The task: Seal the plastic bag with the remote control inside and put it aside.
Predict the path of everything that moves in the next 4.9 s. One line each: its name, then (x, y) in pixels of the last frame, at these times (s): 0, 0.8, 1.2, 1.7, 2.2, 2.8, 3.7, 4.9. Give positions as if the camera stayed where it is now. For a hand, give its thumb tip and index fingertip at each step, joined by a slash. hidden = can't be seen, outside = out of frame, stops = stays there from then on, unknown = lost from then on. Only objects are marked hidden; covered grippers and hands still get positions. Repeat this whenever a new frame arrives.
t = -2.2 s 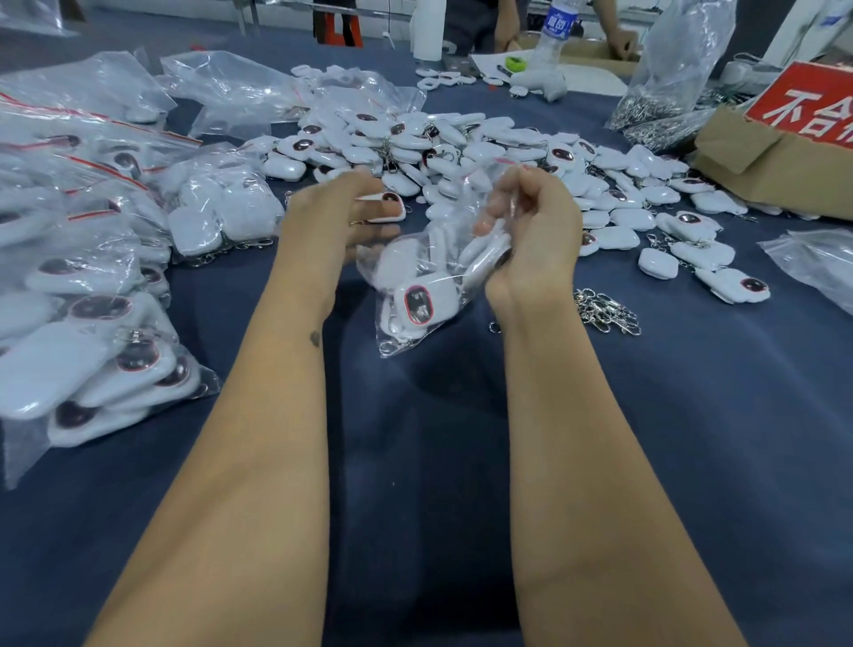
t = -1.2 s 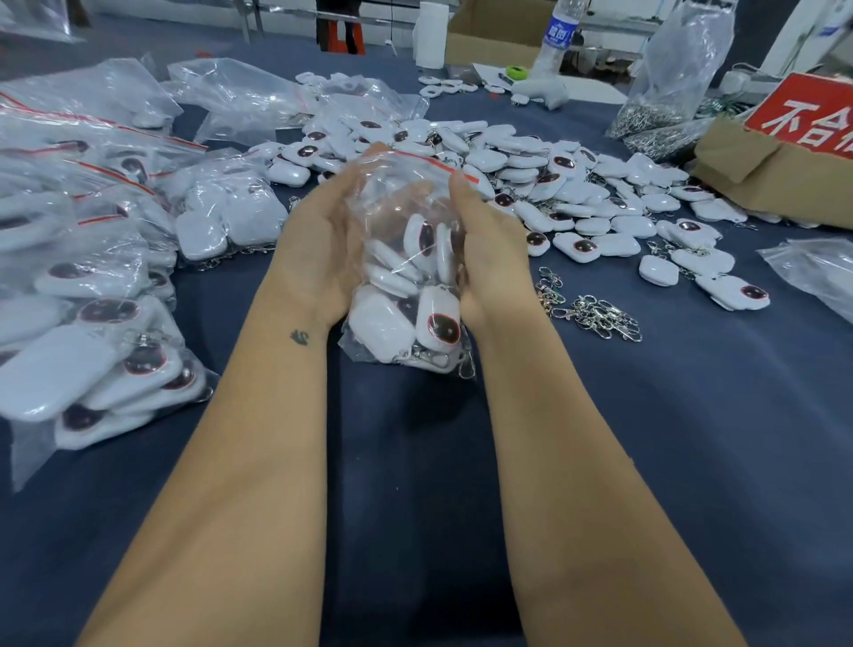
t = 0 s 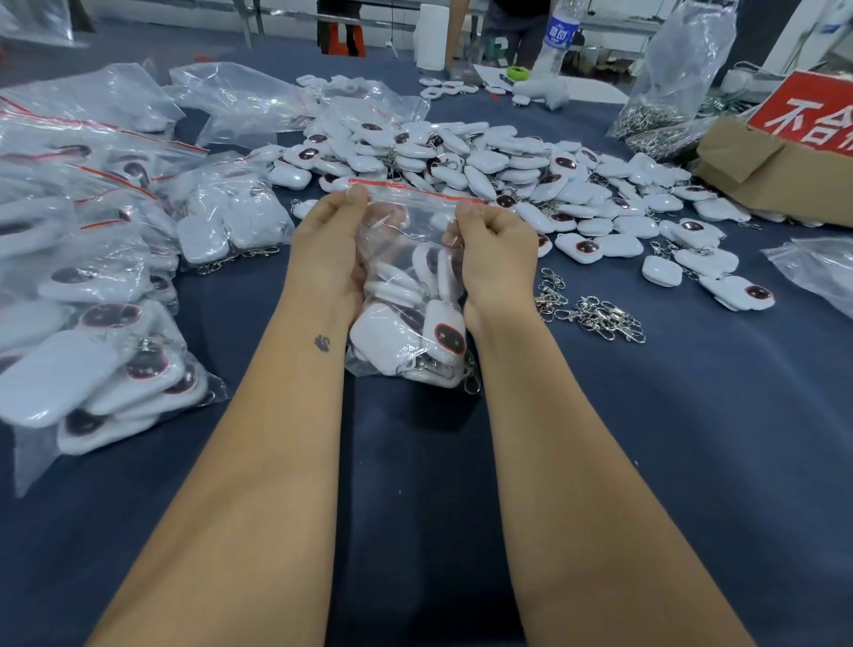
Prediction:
left hand: (368, 194)/(369, 200) (366, 198)/(371, 208) (362, 203)/(367, 205) (364, 213)/(378, 218) (378, 207)/(392, 221) (405, 216)/(408, 219) (401, 212)/(403, 219) (368, 201)/(384, 213)
right hand: (462, 211)/(453, 227) (444, 215)/(442, 228) (442, 218)/(442, 224) (426, 225)/(429, 229) (424, 228)/(429, 234) (417, 222)/(425, 235) (422, 222)/(435, 210) (445, 226)/(470, 209)

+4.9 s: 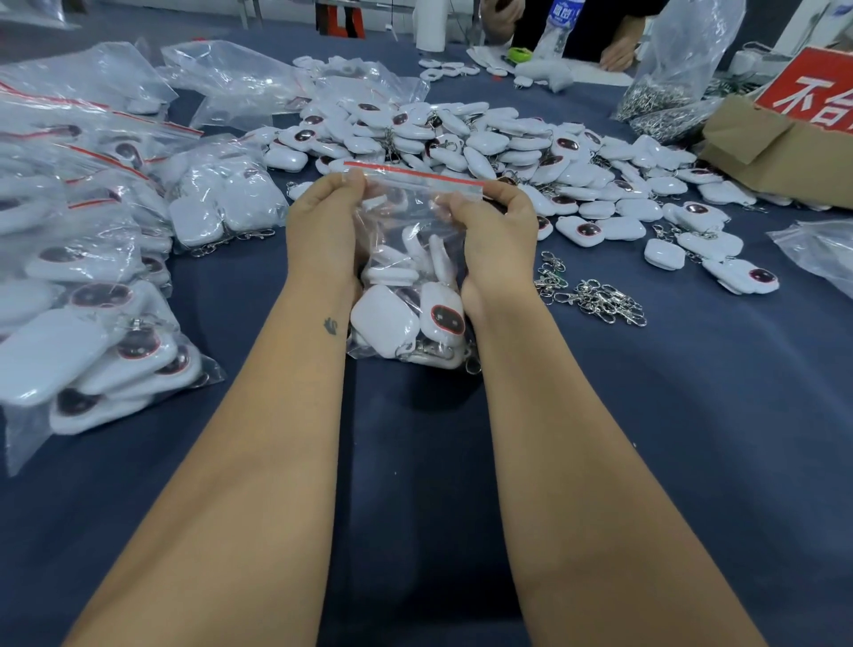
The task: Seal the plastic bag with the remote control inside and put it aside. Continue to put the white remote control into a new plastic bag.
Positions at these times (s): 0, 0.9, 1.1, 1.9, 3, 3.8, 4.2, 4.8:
filled zip bag of white remotes: (411, 271) (409, 276) (410, 275) (361, 259) (60, 172) (131, 163) (133, 149) (34, 120)
bunch of empty clear bags: (237, 80) (237, 80) (237, 80) (237, 80) (237, 80) (204, 80) (200, 65) (242, 130)
left hand: (364, 181)/(380, 192) (410, 188)/(408, 201) (412, 189)/(410, 197) (317, 201)/(341, 221) (12, 44)/outside (142, 124)/(103, 114) (138, 107)/(111, 103) (215, 149)/(201, 115)
right hand: (442, 207)/(469, 190) (448, 191)/(436, 204) (447, 194)/(441, 215) (384, 165)/(365, 191) (224, 135)/(210, 125) (189, 138)/(179, 119) (232, 94)/(239, 99) (290, 166)/(258, 169)

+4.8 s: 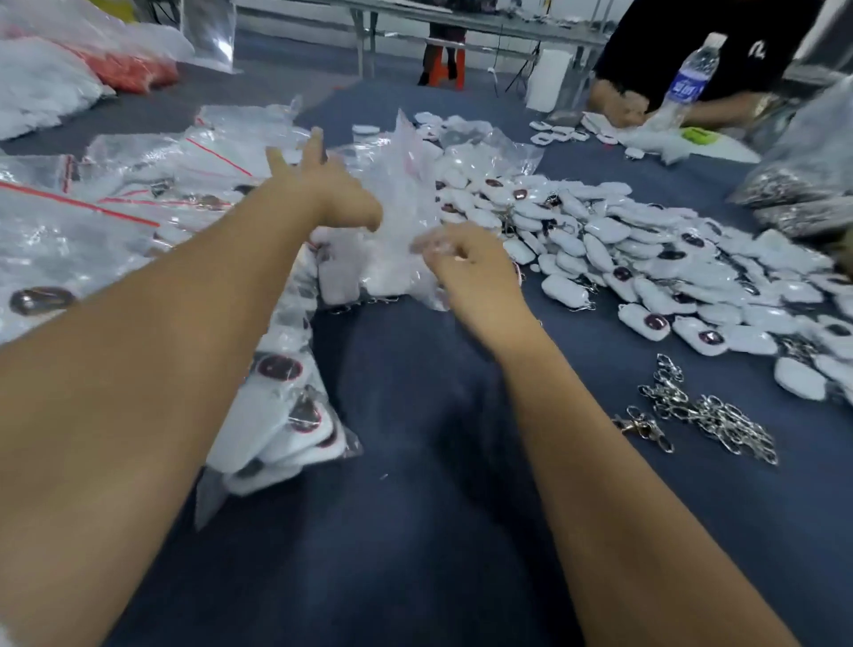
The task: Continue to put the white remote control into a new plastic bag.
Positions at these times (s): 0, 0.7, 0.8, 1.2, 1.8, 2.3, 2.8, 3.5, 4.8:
clear zip bag with red seal: hidden (532, 279) (546, 292) (540, 277) (545, 296) (526, 273) (555, 268) (432, 197) (521, 292)
bunch of empty clear bags: (396, 213) (511, 272) (465, 289) stops
white keychain remote: hidden hidden hidden hidden hidden (580, 302) (580, 302) (580, 302) (566, 315)
left hand: (362, 218)/(351, 183) (572, 252)/(583, 229) (504, 259)/(505, 242) (493, 238)/(439, 223) (456, 238)/(469, 260) (503, 242)/(521, 267) (557, 300)/(543, 275) (378, 222)/(386, 212) (491, 317)/(521, 328)
right hand: (432, 251)/(408, 254) (563, 309)/(552, 301) (600, 310)/(582, 292) (621, 310)/(611, 304) (649, 308)/(636, 309) (508, 291)/(500, 304) (557, 289)/(545, 277) (594, 306)/(592, 271) (565, 311)/(574, 301)

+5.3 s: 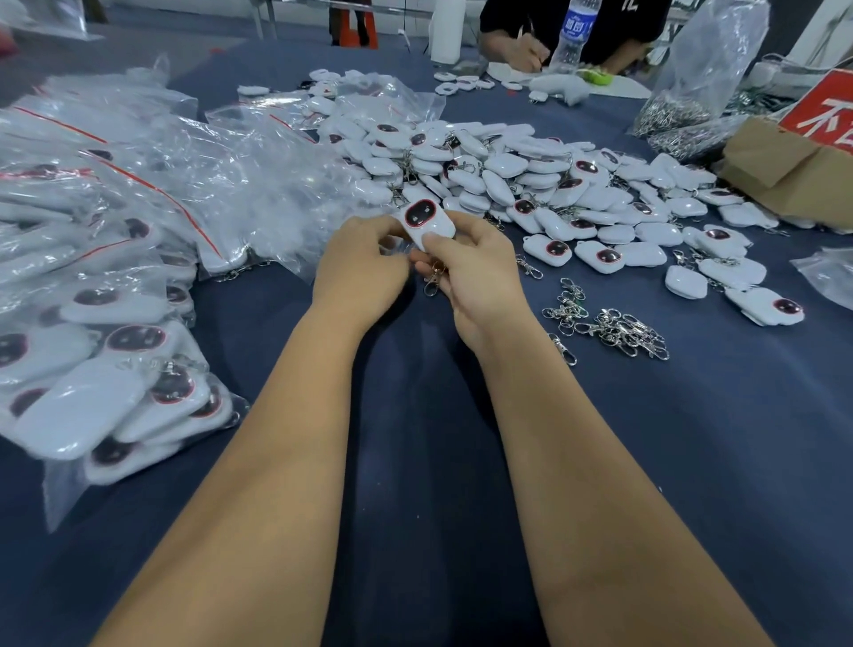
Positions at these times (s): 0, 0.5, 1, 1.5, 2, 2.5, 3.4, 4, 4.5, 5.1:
clear zip bag with red seal: (386, 233) (389, 228) hidden hidden hidden hidden (403, 226) (412, 246) (328, 165) (351, 202)
white keychain remote: (426, 221) (431, 223) (433, 228) (432, 230) (430, 235) (427, 234) (448, 205) hidden hidden hidden
left hand: (401, 254)/(422, 237) (414, 238)/(435, 227) (416, 239)/(434, 235) (419, 241)/(445, 237) (421, 239)/(431, 243) (418, 233)/(426, 242) (412, 246)/(412, 181) (421, 200)/(432, 196) (287, 149)/(300, 151) (335, 220)/(339, 216)
right hand: (426, 241)/(431, 223) (426, 252)/(425, 238) (426, 260)/(413, 244) (430, 234)/(421, 223) (429, 238)/(421, 226) (425, 240)/(416, 228) (450, 213)/(453, 207) (417, 230)/(416, 211) (445, 239)/(465, 192) (407, 256)/(413, 228)

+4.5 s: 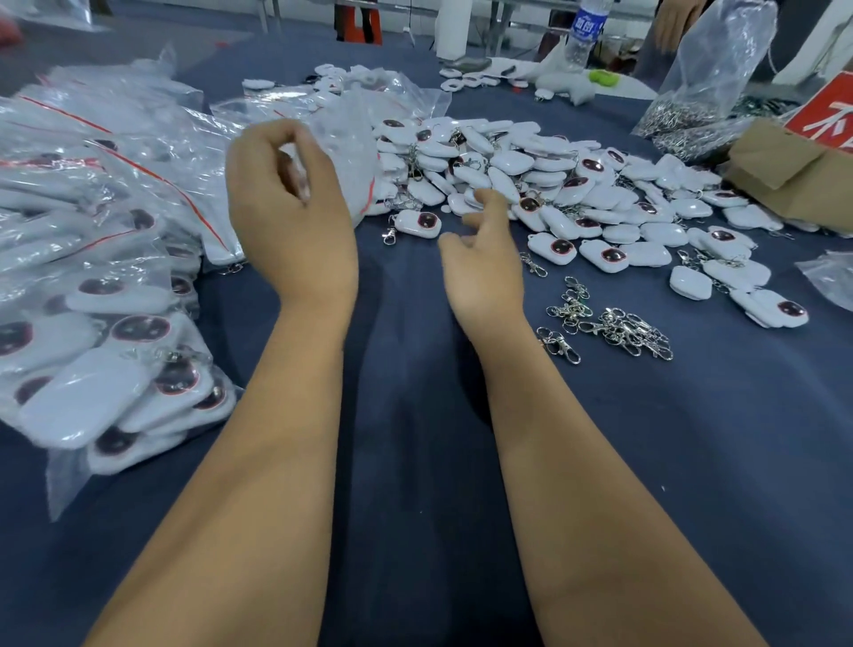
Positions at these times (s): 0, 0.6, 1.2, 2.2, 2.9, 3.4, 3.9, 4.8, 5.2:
clear zip bag with red seal: (336, 157) (356, 196) (364, 195) (353, 195) (342, 207) (340, 210) (339, 209) (378, 204) (362, 202)
white keychain remote: (418, 224) (423, 227) (431, 253) (422, 244) (431, 227) (431, 234) (432, 235) (482, 197) (448, 201)
left hand: (295, 140)/(308, 142) (340, 214)/(344, 210) (357, 217)/(362, 233) (352, 230)/(384, 212) (419, 241)/(427, 248) (416, 235)/(440, 226) (421, 233)/(442, 231) (395, 234)/(395, 211) (411, 236)/(424, 241)
right hand: (451, 235)/(471, 188) (411, 252)/(418, 223) (432, 262)/(418, 222) (425, 252)/(437, 235) (423, 252)/(426, 234) (430, 236)/(424, 228) (429, 235)/(425, 230) (487, 199)/(483, 190) (451, 212)/(474, 202)

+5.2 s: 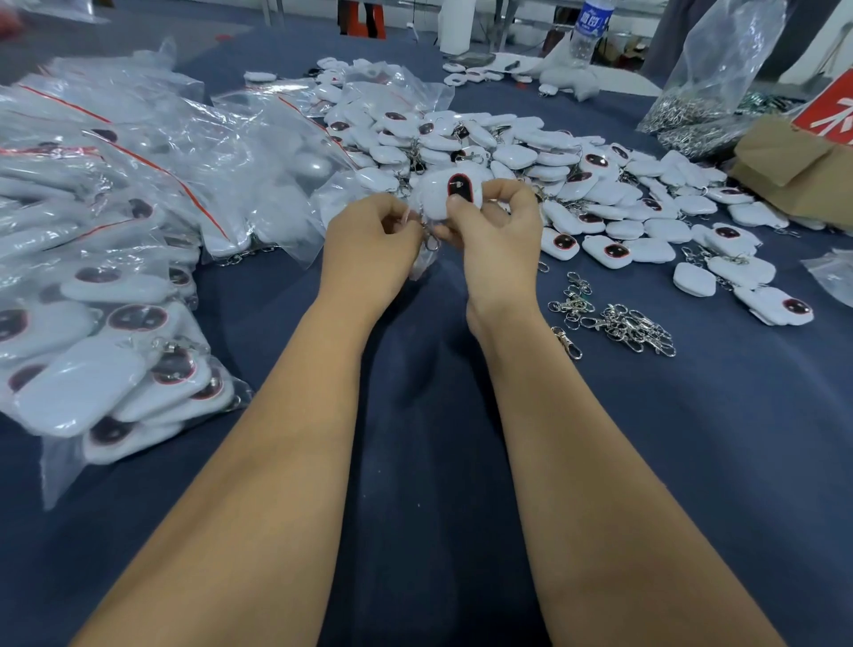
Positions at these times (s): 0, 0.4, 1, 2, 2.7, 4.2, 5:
clear zip bag with red seal: (363, 193) (392, 194) (419, 212) (396, 220) (382, 214) (351, 199) (335, 201)
white keychain remote: (449, 193) (431, 197) hidden hidden hidden hidden hidden
white keychain remote: hidden hidden hidden hidden hidden (449, 210) (424, 222)
left hand: (411, 229)/(425, 234) (392, 183)/(405, 183) (408, 190)/(419, 175) (382, 218)/(400, 219) (379, 220)/(382, 244) (388, 211)/(414, 206) (405, 215)/(422, 226)
right hand: (452, 204)/(475, 194) (431, 207)/(453, 209) (467, 212)/(466, 202) (537, 227)/(530, 231) (487, 203)/(491, 144) (424, 234)/(432, 216) (424, 227)/(420, 216)

